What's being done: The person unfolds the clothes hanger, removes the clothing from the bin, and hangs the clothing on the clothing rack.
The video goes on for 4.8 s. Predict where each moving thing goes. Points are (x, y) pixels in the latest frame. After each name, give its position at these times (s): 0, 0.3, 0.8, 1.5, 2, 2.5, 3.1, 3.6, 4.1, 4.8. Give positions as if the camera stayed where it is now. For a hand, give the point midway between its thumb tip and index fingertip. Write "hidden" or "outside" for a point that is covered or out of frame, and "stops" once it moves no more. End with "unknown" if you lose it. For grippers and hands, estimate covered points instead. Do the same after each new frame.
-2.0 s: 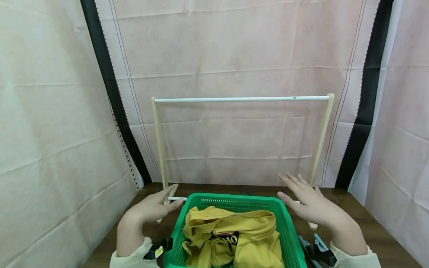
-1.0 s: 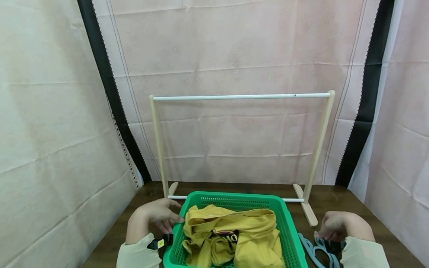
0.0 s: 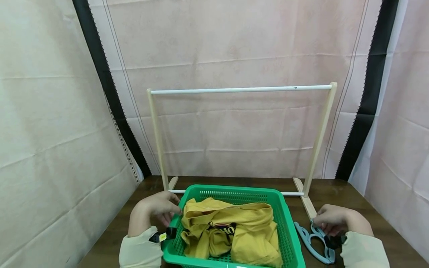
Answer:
light blue folding clothes hanger: (318, 246) (314, 238) (304, 210) (290, 187) (270, 182) (254, 190) (247, 201) (245, 204) (240, 207) (241, 212)
left hand: (180, 208) (181, 208) (182, 209) (180, 204) (188, 183) (211, 175) (228, 178) (233, 181) (231, 186) (232, 191)
right hand: (316, 225) (312, 216) (308, 192) (300, 171) (282, 166) (264, 171) (258, 177) (255, 180) (249, 183) (248, 189)

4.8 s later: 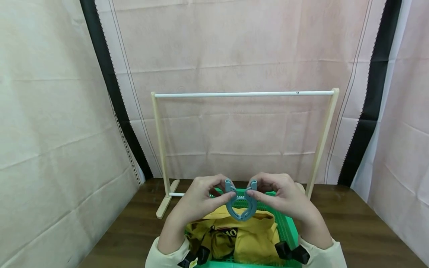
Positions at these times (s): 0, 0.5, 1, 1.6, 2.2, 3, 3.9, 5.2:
light blue folding clothes hanger: (241, 214) (240, 216) (239, 216) (240, 216) (240, 216) (233, 212) (233, 210) (236, 200)
left hand: (232, 194) (230, 196) (228, 196) (228, 195) (227, 195) (219, 189) (216, 185) (207, 177)
right hand: (248, 193) (250, 195) (253, 195) (254, 195) (255, 194) (262, 196) (254, 215) (252, 213)

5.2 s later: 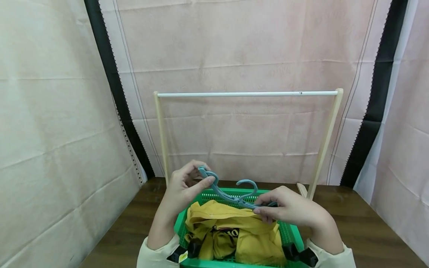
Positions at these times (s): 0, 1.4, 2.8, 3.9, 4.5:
light blue folding clothes hanger: (239, 200) (247, 194) (252, 186) (259, 182) (263, 180)
left hand: (210, 177) (214, 187) (220, 194) (218, 180) (203, 165)
right hand: (254, 213) (263, 207) (259, 198) (262, 193) (267, 191)

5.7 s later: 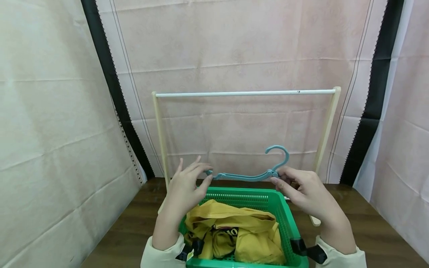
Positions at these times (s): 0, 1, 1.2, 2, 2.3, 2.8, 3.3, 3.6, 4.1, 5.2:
light blue folding clothes hanger: (271, 173) (247, 186) (245, 188) (237, 184) (236, 184) (236, 183) (234, 182) (234, 182) (229, 179) (226, 179)
left hand: (212, 174) (242, 195) (240, 196) (233, 193) (232, 193) (232, 193) (230, 192) (229, 192) (225, 189) (222, 188)
right hand: (272, 183) (249, 195) (246, 195) (257, 196) (260, 194) (263, 194) (265, 188) (269, 182) (275, 176) (278, 174)

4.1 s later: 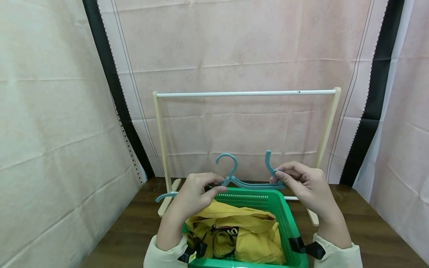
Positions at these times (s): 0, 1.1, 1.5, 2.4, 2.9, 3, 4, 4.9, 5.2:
light blue folding clothes hanger: (230, 179) (227, 178) (228, 179) (232, 181) (230, 180) (228, 179) (231, 179) (248, 187) (253, 185)
left hand: (226, 188) (222, 187) (224, 188) (227, 189) (225, 187) (224, 187) (226, 187) (241, 195) (238, 196)
right hand: (275, 176) (278, 174) (277, 173) (260, 176) (264, 179) (264, 179) (259, 187) (246, 194) (252, 191)

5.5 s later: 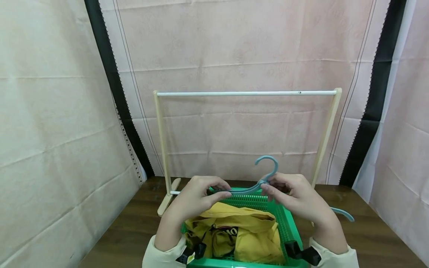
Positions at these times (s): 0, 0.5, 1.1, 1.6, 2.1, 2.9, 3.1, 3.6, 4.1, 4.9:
light blue folding clothes hanger: (262, 182) (267, 184) (274, 189) (280, 189) (286, 190) (280, 179) (280, 179) (265, 179) stops
mustard yellow shirt: (234, 233) (234, 233) (234, 233) (233, 232) (233, 231) (233, 227) stops
left hand: (230, 194) (214, 199) (193, 212) (198, 210) (197, 201) (205, 187) (207, 185) (217, 186) (222, 187) (225, 186)
right hand: (263, 190) (268, 191) (273, 194) (282, 194) (287, 192) (280, 185) (278, 185) (263, 185) stops

